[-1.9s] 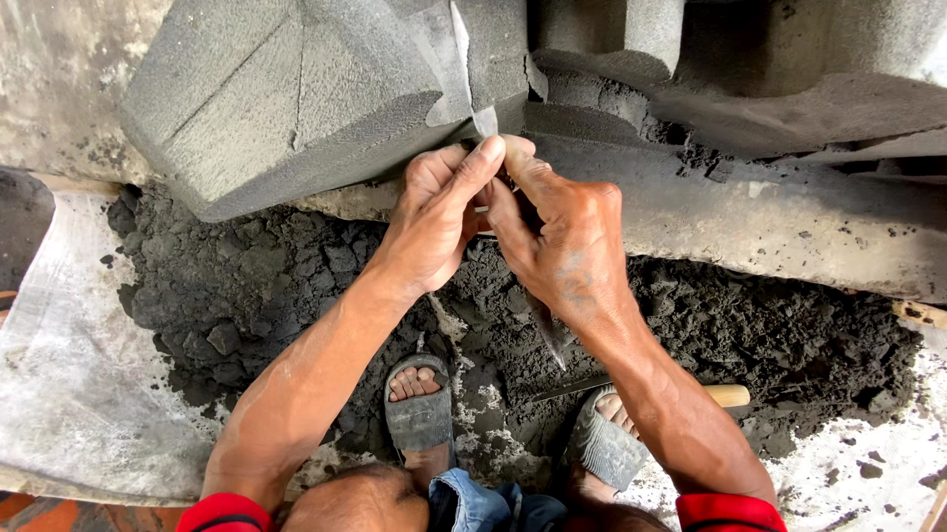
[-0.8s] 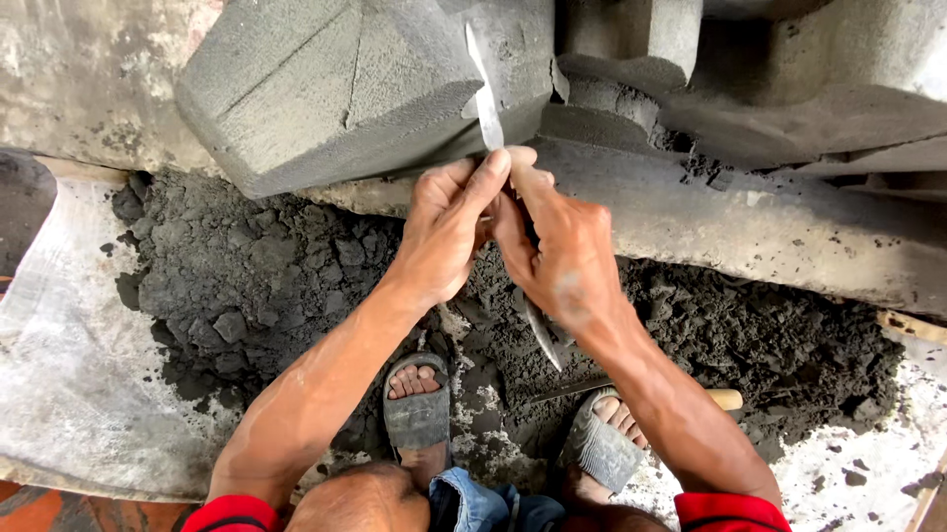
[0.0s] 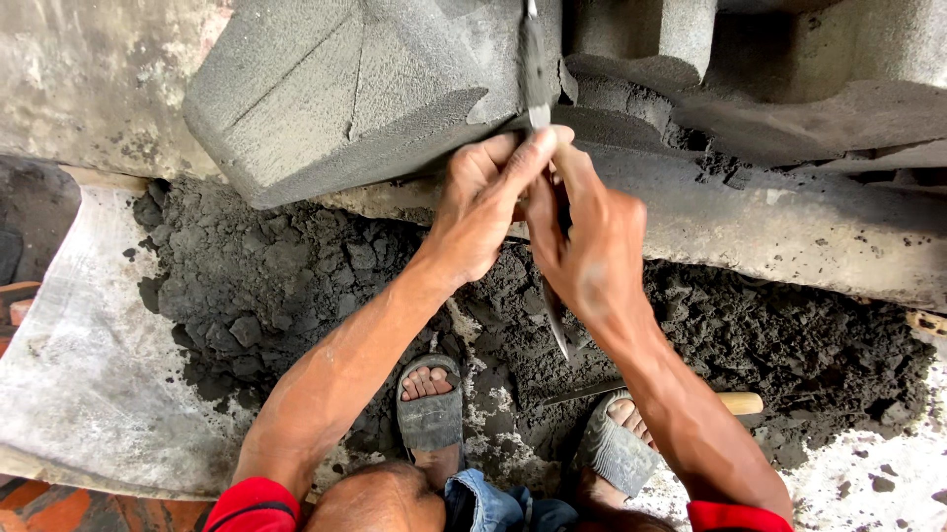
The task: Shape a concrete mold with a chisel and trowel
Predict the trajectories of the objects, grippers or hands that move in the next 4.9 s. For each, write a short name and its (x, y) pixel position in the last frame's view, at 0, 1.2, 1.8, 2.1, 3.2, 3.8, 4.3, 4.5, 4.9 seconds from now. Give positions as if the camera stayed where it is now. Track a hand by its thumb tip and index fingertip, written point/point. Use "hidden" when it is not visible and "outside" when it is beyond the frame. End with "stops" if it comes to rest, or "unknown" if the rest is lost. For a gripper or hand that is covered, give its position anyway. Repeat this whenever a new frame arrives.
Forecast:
double-ended metal carving blade: (545, 185) (546, 181) (554, 187) (584, 296) (602, 323) (580, 198) (562, 196) (565, 192) (559, 185)
left hand: (547, 138)/(568, 161) (552, 127)/(561, 161) (562, 137)/(579, 160) (541, 190)/(574, 211) (533, 163)/(574, 179) (589, 134)/(611, 159) (558, 136)/(584, 156) (570, 135)/(595, 155) (556, 122)/(579, 141)
right hand: (544, 178)/(530, 167) (542, 168)/(532, 139) (557, 173)/(546, 150) (578, 299)/(573, 273) (600, 323)/(606, 297) (590, 182)/(600, 136) (559, 186)/(562, 151) (564, 177)/(573, 134) (554, 172)/(557, 137)

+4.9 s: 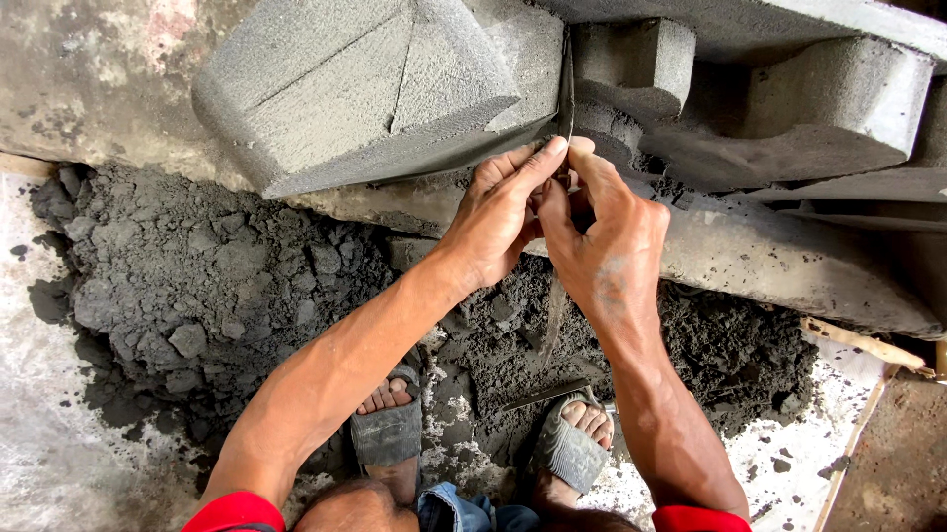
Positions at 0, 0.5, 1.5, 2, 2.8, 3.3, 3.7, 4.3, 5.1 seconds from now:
double-ended metal carving blade: (564, 195) (616, 233) (590, 212) (587, 202) (566, 194) (615, 334) (691, 320) (910, 19) outside
left hand: (569, 137)/(582, 156) (613, 187)/(631, 204) (595, 168)/(625, 162) (595, 152)/(619, 140) (563, 150)/(590, 136) (545, 175)/(590, 172) (543, 234)/(569, 231) (540, 282)/(547, 293) (531, 285)/(531, 295)
right hand: (562, 182)/(565, 151) (608, 236)/(623, 203) (579, 214)/(605, 179) (590, 182)/(591, 153) (557, 181)/(562, 151) (608, 338)/(613, 303) (667, 333)/(654, 307) outside/(830, 5) outside/(718, 6)

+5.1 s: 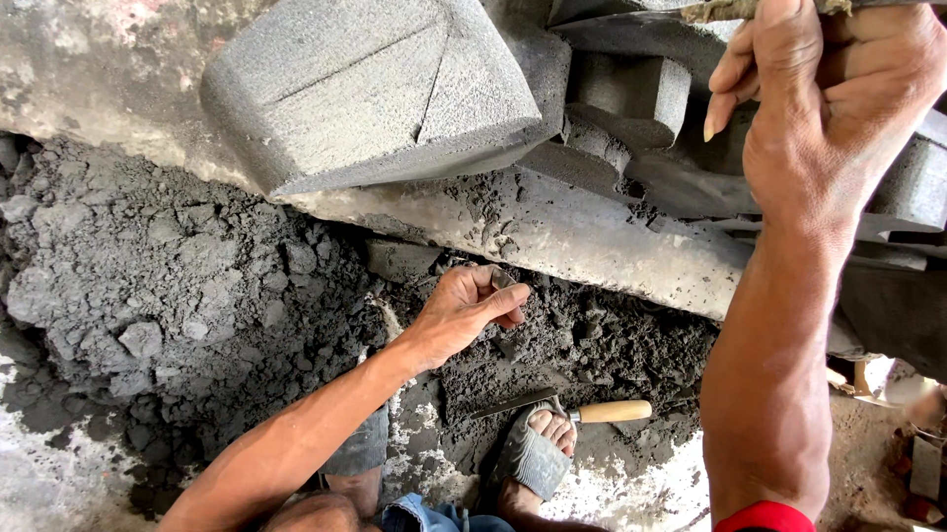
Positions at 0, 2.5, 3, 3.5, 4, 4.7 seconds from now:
double-ended metal carving blade: (769, 7) hidden hidden (624, 354) (508, 358) (531, 254)

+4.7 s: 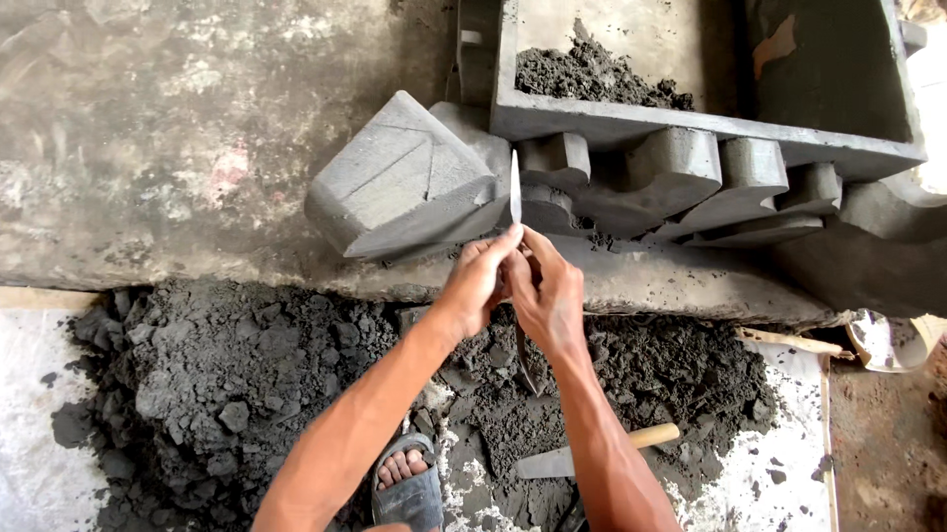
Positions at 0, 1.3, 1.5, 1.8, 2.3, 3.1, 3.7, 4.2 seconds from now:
double-ended metal carving blade: (518, 269) (533, 299) (527, 283) (520, 273) (520, 273) (519, 268) (519, 273) (528, 278)
left hand: (520, 229)/(528, 264) (537, 251)/(546, 259) (530, 242)/(537, 244) (521, 241)/(526, 236) (525, 241)/(528, 234) (527, 237)/(529, 231) (530, 243)/(533, 248) (532, 238)/(542, 247)
right hand: (518, 253)/(519, 231) (533, 293)/(532, 277) (526, 273)/(521, 254) (524, 268)/(517, 243) (524, 269)/(518, 246) (525, 265)/(515, 247) (525, 282)/(510, 268) (528, 275)/(527, 258)

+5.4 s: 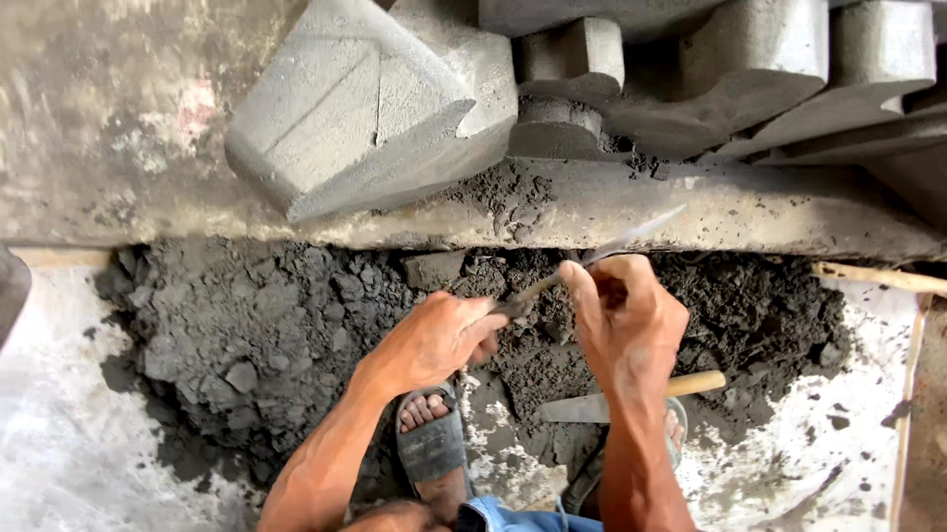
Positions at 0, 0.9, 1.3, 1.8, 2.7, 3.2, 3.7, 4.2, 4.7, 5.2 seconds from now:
double-ended metal carving blade: (550, 281) (371, 268) (403, 256) (425, 246) (452, 246) (477, 314) (459, 362) (476, 371) (556, 325) (658, 184)
left hand: (494, 328)/(491, 345) (378, 326)/(372, 255) (405, 298)/(410, 236) (429, 292)/(433, 236) (457, 283)/(459, 234) (468, 303)/(465, 294) (443, 330)/(450, 351) (462, 348)/(467, 364) (539, 314)/(553, 342) (641, 267)/(613, 218)
right hand: (559, 273)/(581, 269) (375, 256)/(376, 240) (405, 239)/(403, 224) (429, 232)/(426, 217) (447, 241)/(444, 227) (480, 323)/(482, 319) (553, 222)/(535, 170) (546, 206)/(529, 154) (577, 362)/(567, 340) (643, 191)/(650, 173)

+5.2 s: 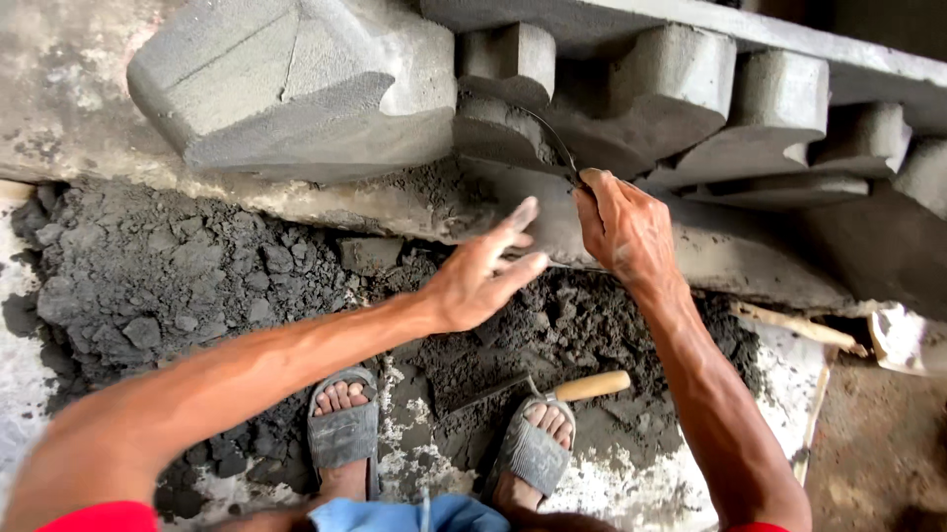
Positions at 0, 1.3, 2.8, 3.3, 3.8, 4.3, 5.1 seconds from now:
double-ended metal carving blade: (589, 192) (594, 215) (545, 152) (537, 264) (491, 252) (460, 190) (459, 183)
left hand: (545, 260)/(537, 215) (577, 249)/(569, 208) (535, 205)/(540, 155) (522, 239)/(529, 246) (492, 230)/(494, 272) (465, 156)/(486, 177) (468, 157)/(482, 177)
right hand: (575, 197)/(583, 181) (584, 230)/(584, 215) (549, 156)/(566, 164) (541, 284)/(538, 274) (490, 263)/(485, 262) (459, 193)/(458, 173) (455, 203)/(458, 188)

